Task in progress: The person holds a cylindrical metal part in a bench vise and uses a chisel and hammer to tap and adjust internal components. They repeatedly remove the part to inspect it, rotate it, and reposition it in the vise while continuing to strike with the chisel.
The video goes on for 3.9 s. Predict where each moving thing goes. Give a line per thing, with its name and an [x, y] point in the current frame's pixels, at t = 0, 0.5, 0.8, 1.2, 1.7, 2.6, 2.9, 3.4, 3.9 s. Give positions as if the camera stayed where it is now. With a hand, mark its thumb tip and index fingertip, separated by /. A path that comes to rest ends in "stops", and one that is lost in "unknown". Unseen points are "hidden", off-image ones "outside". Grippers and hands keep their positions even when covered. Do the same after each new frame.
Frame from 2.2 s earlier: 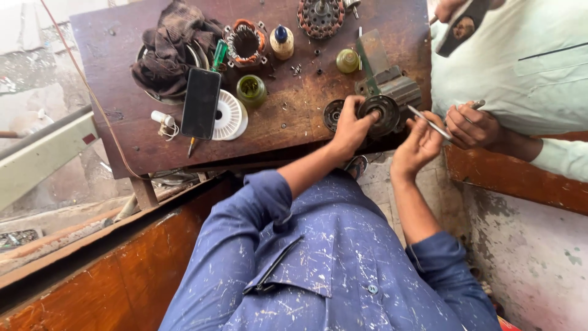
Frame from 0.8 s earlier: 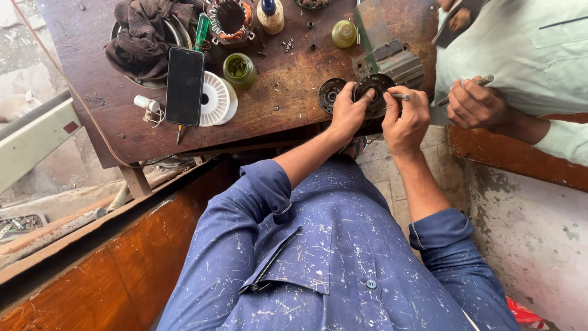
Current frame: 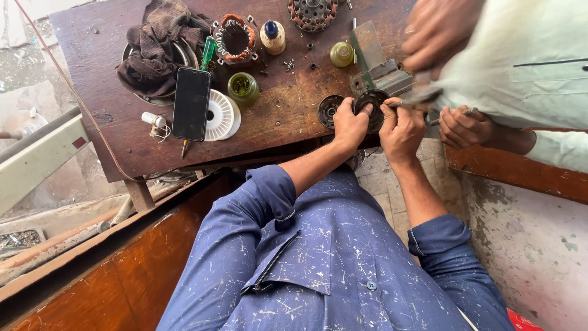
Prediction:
dark cylindrical motor housing: [371, 110] [372, 112] [372, 109] [361, 107] [262, 167] [264, 145] [272, 141] [264, 146] [273, 142]
thin steel punch rod: [394, 105] [395, 108] [395, 103] [374, 98] [312, 78] [321, 86] stops
left hand: [370, 105]/[361, 106] [370, 105]/[360, 105] [371, 104]/[361, 103] [356, 105]/[346, 103] [258, 163]/[259, 164] [251, 141]/[257, 138] [262, 139]/[278, 137] [273, 148]/[283, 140] [270, 137]/[285, 133]
right hand: [384, 103]/[386, 105] [383, 105]/[386, 107] [384, 103]/[387, 104] [371, 96]/[373, 95] [311, 83]/[318, 75] [280, 130]/[272, 127] [289, 132]/[282, 130] [279, 149]/[276, 138] [288, 144]/[283, 134]

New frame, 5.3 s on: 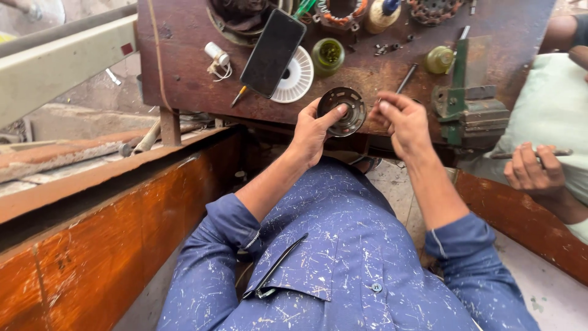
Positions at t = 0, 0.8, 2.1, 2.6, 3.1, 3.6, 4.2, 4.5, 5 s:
dark cylindrical motor housing: [342, 112] [386, 117] [380, 124] [403, 127] [415, 133] [430, 137] [443, 134] [426, 145] [453, 132]
left hand: [344, 107]/[344, 102] [388, 110]/[388, 106] [382, 130]/[398, 119] [407, 129]/[420, 122] [420, 130]/[429, 119] [435, 136]/[436, 123] [443, 133]/[442, 116] [429, 144]/[421, 135] [449, 125]/[447, 127]
right hand: [382, 103]/[380, 95] [400, 127]/[397, 116] [397, 149]/[405, 141] [412, 153]/[417, 146] [425, 155]/[423, 146] [452, 164]/[434, 148] [456, 165]/[443, 149] [443, 153]/[439, 141] [471, 137]/[466, 125]

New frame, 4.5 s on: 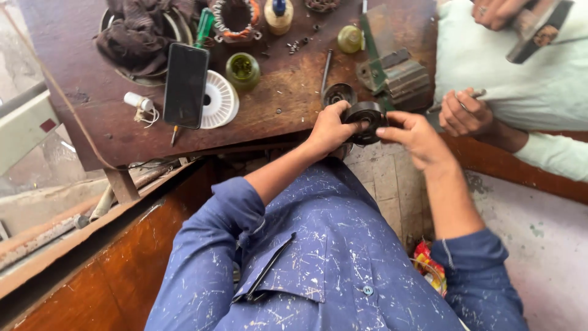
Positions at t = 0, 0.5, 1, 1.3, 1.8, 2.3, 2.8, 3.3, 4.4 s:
dark cylindrical motor housing: [364, 123] [387, 102] [390, 95] [390, 93] [391, 92] [397, 82] stops
left hand: [366, 121]/[358, 115] [381, 96]/[382, 98] [387, 88]/[381, 96] [388, 87]/[381, 96] [389, 87]/[380, 92] [392, 79]/[382, 87] stops
right hand: [380, 126]/[374, 115] [401, 102]/[395, 91] [407, 95]/[397, 93] [395, 103]/[402, 93] [391, 102]/[419, 83] [396, 95]/[413, 78] [397, 95]/[397, 92] stops

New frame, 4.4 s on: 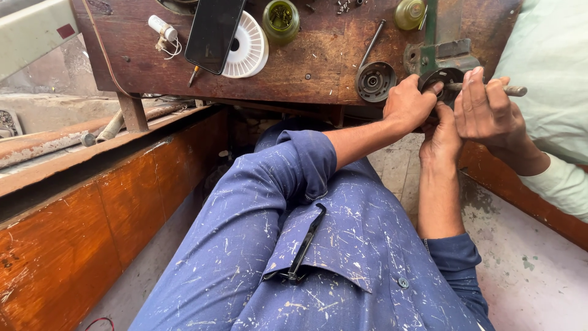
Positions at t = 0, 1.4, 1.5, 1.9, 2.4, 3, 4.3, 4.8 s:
right hand: [438, 104]/[443, 98] [438, 104]/[445, 94] [438, 104]/[444, 93] [439, 102]/[434, 97] stops

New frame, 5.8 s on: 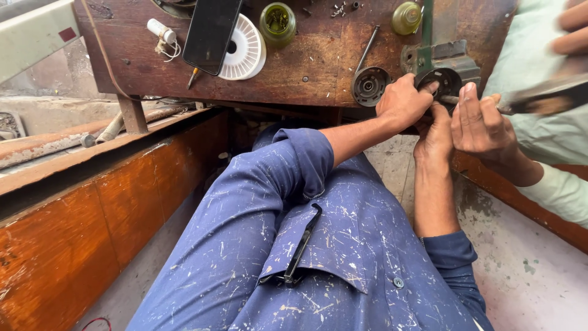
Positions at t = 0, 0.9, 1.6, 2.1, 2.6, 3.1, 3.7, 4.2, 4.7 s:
right hand: [436, 102]/[429, 98] [436, 100]/[429, 94] [436, 99]/[432, 93] [437, 99]/[432, 93] [437, 98]/[437, 89] stops

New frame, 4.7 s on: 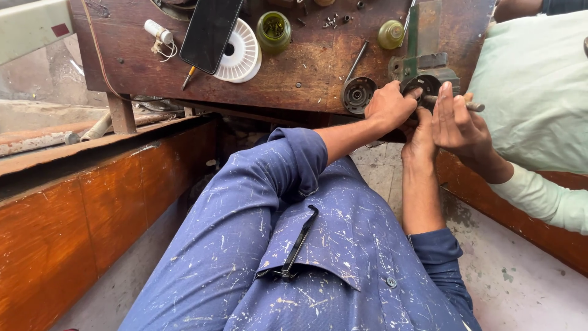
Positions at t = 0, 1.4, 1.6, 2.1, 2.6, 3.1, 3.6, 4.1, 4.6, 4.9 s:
dark cylindrical motor housing: [422, 93] [422, 92] [423, 92] [414, 109] [420, 107] [417, 100] [421, 99] stops
left hand: [421, 90]/[406, 94] [421, 90]/[406, 95] [422, 90]/[407, 94] [405, 116]/[398, 102] [416, 109]/[413, 102] [417, 98]/[408, 95] stops
right hand: [419, 107]/[419, 98] [419, 106]/[421, 96] [420, 107]/[422, 95] [401, 122]/[419, 99] [415, 109]/[434, 104] [420, 106]/[442, 96] [420, 106]/[421, 98] [421, 107]/[420, 101] [421, 107]/[424, 98] [421, 107]/[429, 94]

